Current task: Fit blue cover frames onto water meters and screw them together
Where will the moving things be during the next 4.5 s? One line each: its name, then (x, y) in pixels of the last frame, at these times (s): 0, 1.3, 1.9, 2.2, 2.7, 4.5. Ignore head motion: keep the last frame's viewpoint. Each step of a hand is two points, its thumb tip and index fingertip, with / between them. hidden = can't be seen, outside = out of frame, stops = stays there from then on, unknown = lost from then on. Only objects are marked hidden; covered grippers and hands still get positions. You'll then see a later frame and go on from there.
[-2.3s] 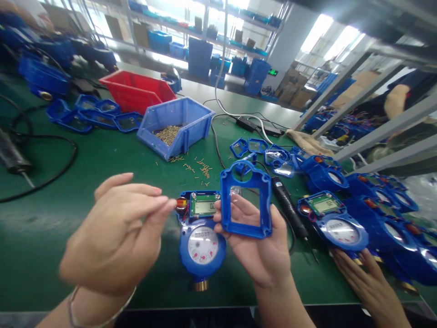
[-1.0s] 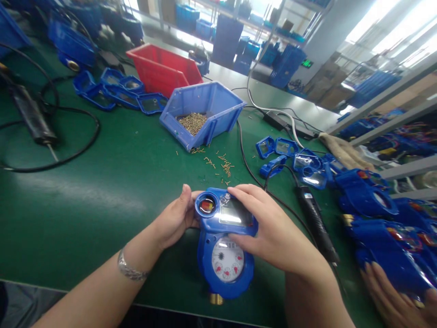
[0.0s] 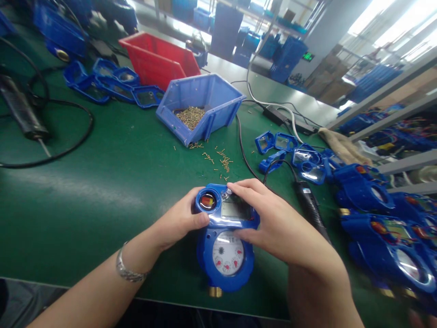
blue water meter: (225, 243) (225, 244) (237, 233) (228, 231) (227, 238) (196, 195)
left hand: (212, 214)/(215, 192) (223, 219)/(218, 192) (213, 254)/(226, 206) (202, 228)/(198, 195) (219, 240)/(224, 233) (182, 201)/(192, 199)
right hand: (238, 227)/(225, 188) (244, 183)/(234, 195) (261, 254)/(258, 206) (258, 259)/(258, 235) (266, 285)/(258, 264) (240, 192)/(237, 198)

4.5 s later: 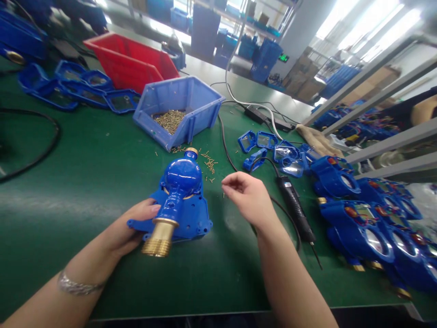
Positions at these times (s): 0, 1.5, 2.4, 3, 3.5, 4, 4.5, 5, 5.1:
blue water meter: (179, 200) (178, 197) (175, 198) (176, 198) (175, 194) (178, 190) (182, 193) (199, 213) (205, 217)
left hand: (163, 208)/(174, 205) (162, 206)/(173, 203) (163, 207)/(171, 204) (165, 206)/(177, 200) (164, 204)/(172, 202) (174, 206)/(170, 198) (177, 210)/(170, 198) (191, 218)/(194, 215) (198, 221)/(200, 218)
right hand: (223, 192)/(220, 199) (209, 179)/(212, 179) (219, 190)/(220, 195) (208, 217)/(210, 208) (218, 188)/(221, 189) (188, 257)/(197, 238) (180, 243)/(188, 242) (289, 194)/(293, 187) (285, 196)/(292, 190)

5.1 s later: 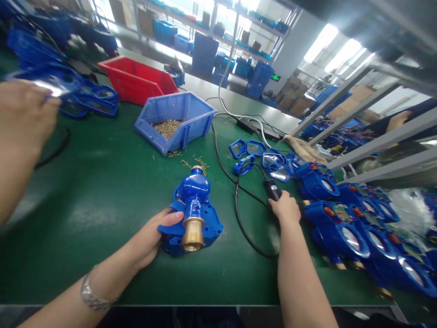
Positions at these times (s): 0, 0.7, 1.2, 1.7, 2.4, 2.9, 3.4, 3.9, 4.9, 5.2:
blue water meter: (193, 210) (200, 212) (199, 210) (202, 210) (200, 217) (200, 219) (204, 215) (203, 218) (207, 228) (220, 228)
black electric screwdriver: (281, 206) (310, 178) (256, 158) (259, 166) (321, 191) (296, 195) (288, 202) (291, 202) (319, 248) (307, 236)
left hand: (186, 211)/(189, 212) (192, 213)/(198, 211) (194, 212)/(197, 209) (195, 213)/(197, 206) (193, 217)/(196, 213) (192, 215)/(194, 210) (194, 217)/(197, 211) (194, 220)/(198, 213) (199, 229)/(204, 219) (215, 226)/(215, 218)
right hand: (271, 197)/(278, 192) (313, 170)/(323, 149) (231, 171)/(240, 158) (235, 175)/(243, 164) (313, 180)/(325, 156) (266, 204)/(275, 186) (258, 210)/(266, 193) (256, 212)/(264, 188) (270, 282)/(257, 243) unknown

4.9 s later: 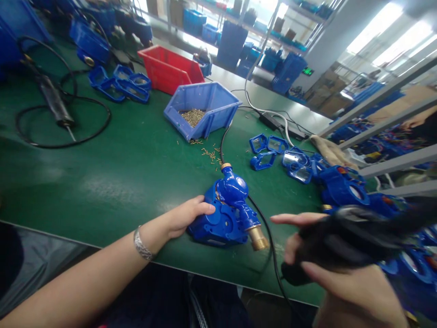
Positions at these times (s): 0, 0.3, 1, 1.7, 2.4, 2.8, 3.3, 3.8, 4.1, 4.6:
blue water meter: (227, 210) (238, 212) (236, 200) (238, 209) (238, 209) (238, 209) (241, 213) (235, 209) (235, 209) (237, 213)
black electric screwdriver: (345, 241) (335, 227) (310, 191) (324, 185) (339, 199) (354, 208) (338, 166) (299, 160) (295, 162) (289, 164)
left hand: (219, 209)/(221, 203) (234, 209)/(232, 205) (232, 211)/(230, 202) (215, 173)/(216, 172) (231, 192)/(230, 194) (232, 203)/(233, 203) (237, 215)/(229, 203) (236, 220)/(231, 205) (235, 219)/(231, 206) (236, 220)/(226, 205)

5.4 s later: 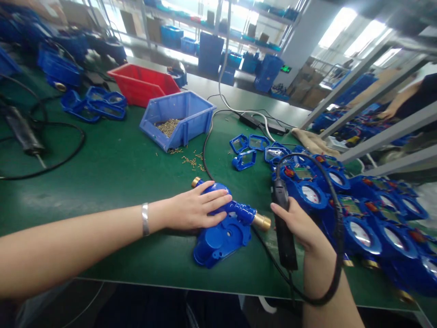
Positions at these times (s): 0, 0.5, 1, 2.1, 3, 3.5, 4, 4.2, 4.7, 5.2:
blue water meter: (224, 224) (196, 205) (179, 214) (188, 212) (189, 219) (190, 221) (189, 220) (187, 220) (200, 214) (204, 223)
blue cover frame: hidden (204, 188) (173, 192) (190, 182) (187, 188) (188, 189) (187, 189) (186, 189) (200, 187) (236, 195)
black electric screwdriver: (284, 226) (267, 219) (259, 218) stops
left hand: (209, 220)/(226, 218) (194, 207)/(195, 192) (175, 215)/(181, 204) (175, 254)/(194, 214) (183, 256)/(196, 224) (191, 256)/(188, 224) (185, 251)/(183, 222) (167, 230)/(173, 211) (190, 205)/(195, 194) (195, 221)/(192, 202)
right hand: (270, 202)/(276, 203) (258, 201)/(264, 198) (188, 217)/(194, 170) (218, 201)/(222, 184) (173, 254)/(199, 215) unknown

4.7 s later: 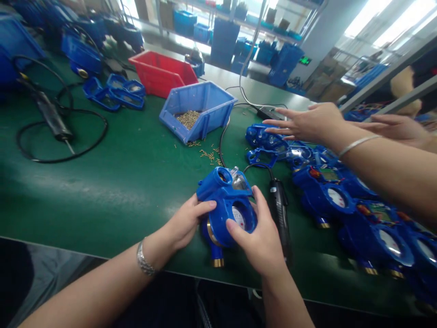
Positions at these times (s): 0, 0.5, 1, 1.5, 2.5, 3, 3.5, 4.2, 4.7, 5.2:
blue water meter: (227, 211) (233, 220) (234, 221) (239, 222) (240, 223) (228, 216) (181, 200) (163, 158) (151, 127) (151, 127)
blue cover frame: (225, 183) (266, 195) (273, 205) (277, 217) (280, 223) (262, 203) (188, 173) (162, 131) (139, 93) hidden
left hand: (218, 202)/(219, 190) (224, 218)/(218, 199) (223, 211)/(229, 199) (220, 209)/(231, 202) (225, 214)/(238, 210) (231, 214)/(223, 184) (163, 181)/(171, 179) unknown
right hand: (226, 218)/(252, 186) (251, 223)/(246, 197) (250, 229)/(242, 201) (247, 241)/(237, 207) (245, 246)/(235, 210) (230, 223)/(228, 198) (163, 231)/(199, 179) (178, 248)/(194, 195) (394, 235)/(423, 235) (387, 243)/(383, 244)

